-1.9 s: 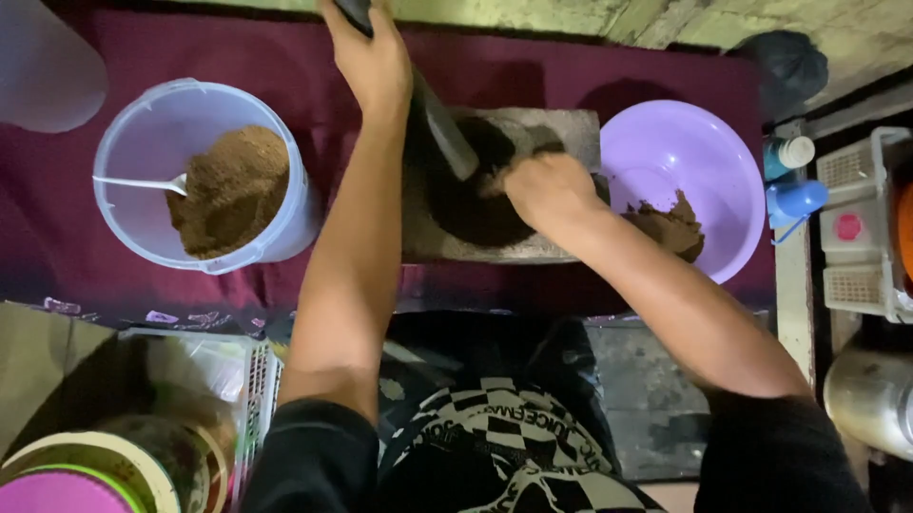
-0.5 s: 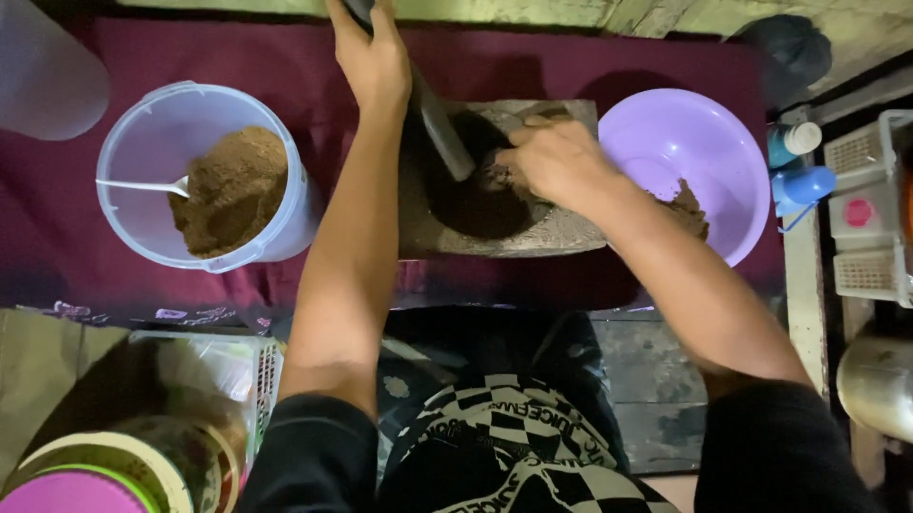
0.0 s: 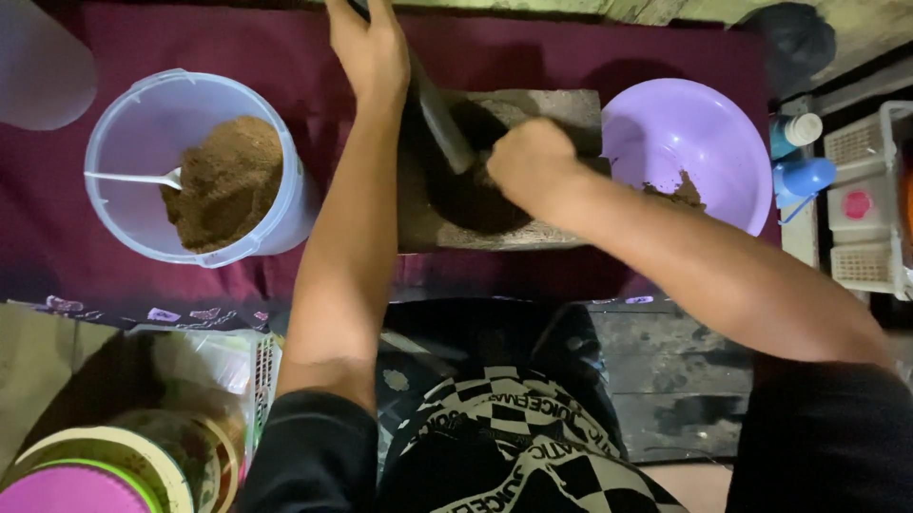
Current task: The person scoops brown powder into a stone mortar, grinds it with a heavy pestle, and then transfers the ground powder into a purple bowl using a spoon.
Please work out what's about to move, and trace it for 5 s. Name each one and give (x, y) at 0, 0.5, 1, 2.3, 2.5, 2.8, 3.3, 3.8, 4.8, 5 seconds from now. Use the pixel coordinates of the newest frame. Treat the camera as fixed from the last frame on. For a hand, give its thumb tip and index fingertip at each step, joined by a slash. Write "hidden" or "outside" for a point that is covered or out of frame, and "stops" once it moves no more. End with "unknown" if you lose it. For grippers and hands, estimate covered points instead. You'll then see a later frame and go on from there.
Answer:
dark heavy pestle: (414, 74) (414, 78) (416, 80) (383, 81) stops
metal spoon: (509, 165) (518, 164) hidden (481, 137) (484, 134) (492, 126) (488, 133) (490, 162) (509, 180) (529, 169)
left hand: outside outside outside outside/(328, 10) (322, 0)/(327, 1) outside outside outside outside outside
right hand: (523, 172)/(529, 185) (573, 153)/(568, 170) (517, 193)/(530, 213) (502, 142)/(516, 145) (490, 169)/(496, 175) (544, 129)/(538, 140) (531, 156)/(514, 140) (536, 176)/(497, 151) (543, 173)/(544, 184) (592, 161)/(586, 185)

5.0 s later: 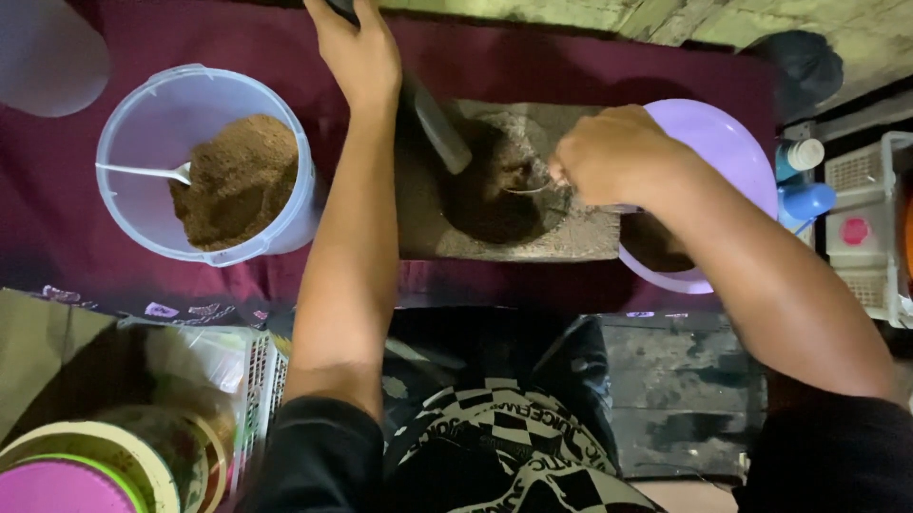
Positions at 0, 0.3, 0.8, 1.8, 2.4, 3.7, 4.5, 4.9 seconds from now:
metal spoon: (545, 184) (526, 194) (499, 208) (506, 194) (522, 180) (506, 205) (516, 183) (507, 196)
right hand: (609, 180)/(601, 203) (544, 206)/(549, 220) (523, 201)/(516, 208) (532, 174)/(521, 181) (588, 188)/(558, 177) (519, 212)/(511, 212) (524, 180)/(527, 195) (526, 211)/(516, 210)

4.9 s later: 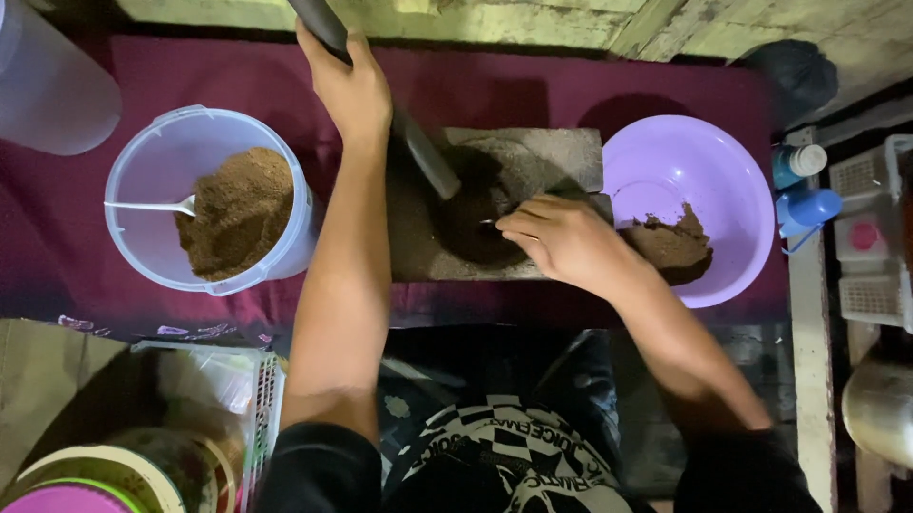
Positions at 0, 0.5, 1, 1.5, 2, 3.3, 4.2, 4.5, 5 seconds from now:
dark heavy pestle: (397, 115) (397, 117) (399, 121) (397, 119) (397, 117) (394, 114) (374, 81) (385, 104) (379, 97)
metal spoon: (495, 221) (520, 212) (528, 206) (518, 201) (500, 235) (512, 209) (514, 201) (515, 223) (510, 204)
left hand: (350, 37)/(307, 16) (350, 39)/(311, 16) (353, 36)/(308, 17) (352, 36)/(306, 17) (352, 37)/(310, 15) (352, 36)/(312, 11) (355, 18)/outside (359, 43)/(309, 24) (357, 35)/(305, 12)
right hand: (514, 234)/(504, 233) (510, 218)/(497, 231) (532, 214)/(512, 215) (525, 205)/(521, 208) (514, 242)/(502, 235) (532, 216)/(516, 216) (531, 212)/(515, 214) (526, 233)/(514, 236) (519, 217)/(506, 213)

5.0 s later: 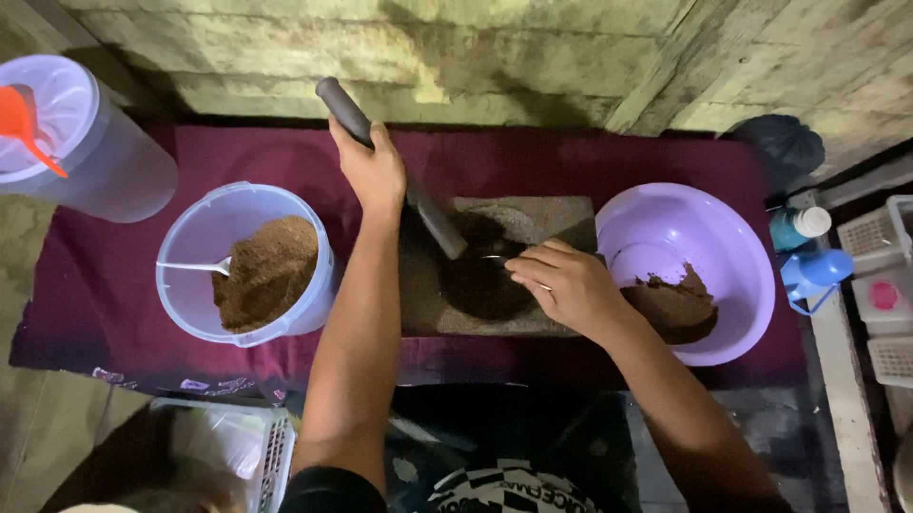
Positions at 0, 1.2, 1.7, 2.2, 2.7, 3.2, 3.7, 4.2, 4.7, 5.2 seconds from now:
dark heavy pestle: (397, 174) (401, 175) (400, 176) (397, 174) (400, 177) (398, 178) (400, 175) (399, 176) (401, 175) (416, 181)
metal spoon: (509, 264) (523, 269) (520, 280) (495, 273) (515, 295) (507, 296) (519, 233) (521, 237) (534, 256) (542, 242)
left hand: (379, 126)/(338, 110) (382, 128)/(340, 116) (383, 127)/(340, 115) (383, 126)/(340, 111) (381, 128)/(339, 112) (382, 128)/(341, 114) (384, 129)/(343, 117) (385, 128)/(342, 115) (387, 128)/(344, 114) (408, 118)/(404, 128)
right hand: (517, 275)/(506, 272) (531, 273)/(541, 293) (538, 276)/(526, 287) (497, 282)/(492, 284) (525, 295)/(509, 299) (521, 297)/(503, 299) (524, 250)/(514, 245) (531, 256)/(523, 260) (548, 272)/(537, 270) (559, 250)/(546, 248)

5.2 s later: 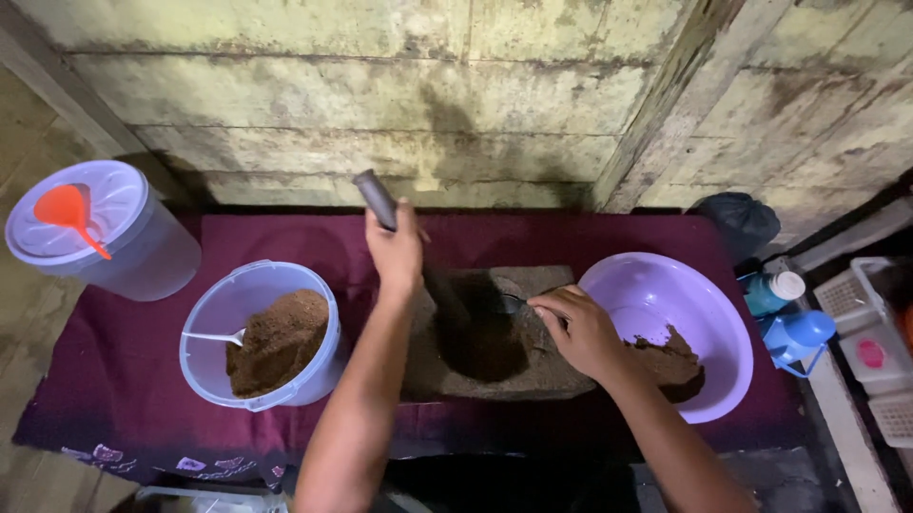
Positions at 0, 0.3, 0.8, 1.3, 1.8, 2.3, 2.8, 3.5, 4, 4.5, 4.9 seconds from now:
dark heavy pestle: (414, 254) (451, 274) (468, 308) (452, 317) (436, 318) (454, 323) (457, 319) (454, 313) (457, 318) (451, 316) (421, 303)
left hand: (407, 202)/(403, 210) (478, 230)/(474, 249) (507, 281)/(506, 306) (486, 282)/(486, 304) (466, 286)/(466, 314) (493, 293)/(491, 317) (492, 291)/(489, 317) (486, 281)/(485, 309) (486, 287)/(485, 313) (484, 289)/(482, 313) (440, 271)/(432, 288)

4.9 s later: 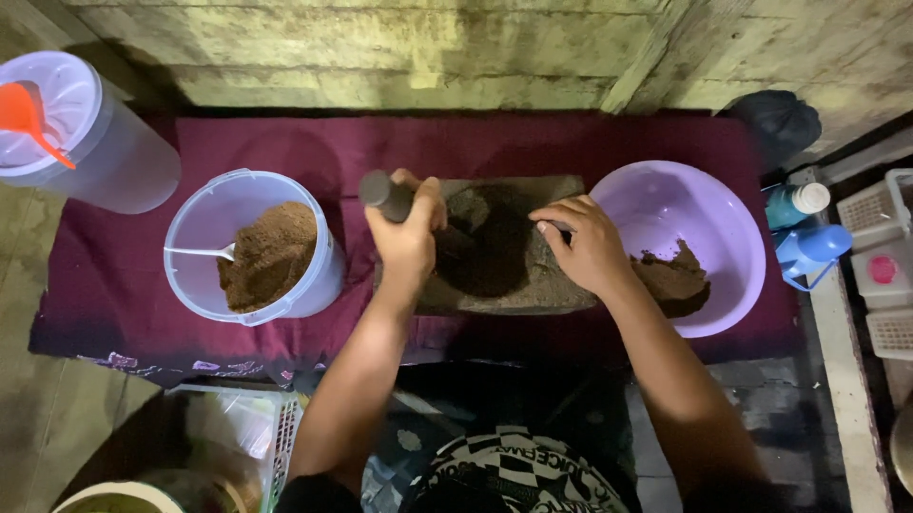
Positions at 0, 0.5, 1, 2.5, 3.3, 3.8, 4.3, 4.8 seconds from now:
dark heavy pestle: (414, 217) (408, 222) (415, 226) (394, 202) (458, 208) (460, 201) (454, 185) (432, 164)
left hand: (435, 180)/(426, 199) (440, 187)/(436, 215) (451, 193)/(449, 220) (437, 167)/(430, 198) (491, 171)/(489, 198) (489, 166)/(485, 195) (482, 147)/(474, 168) (427, 105)/(415, 110)

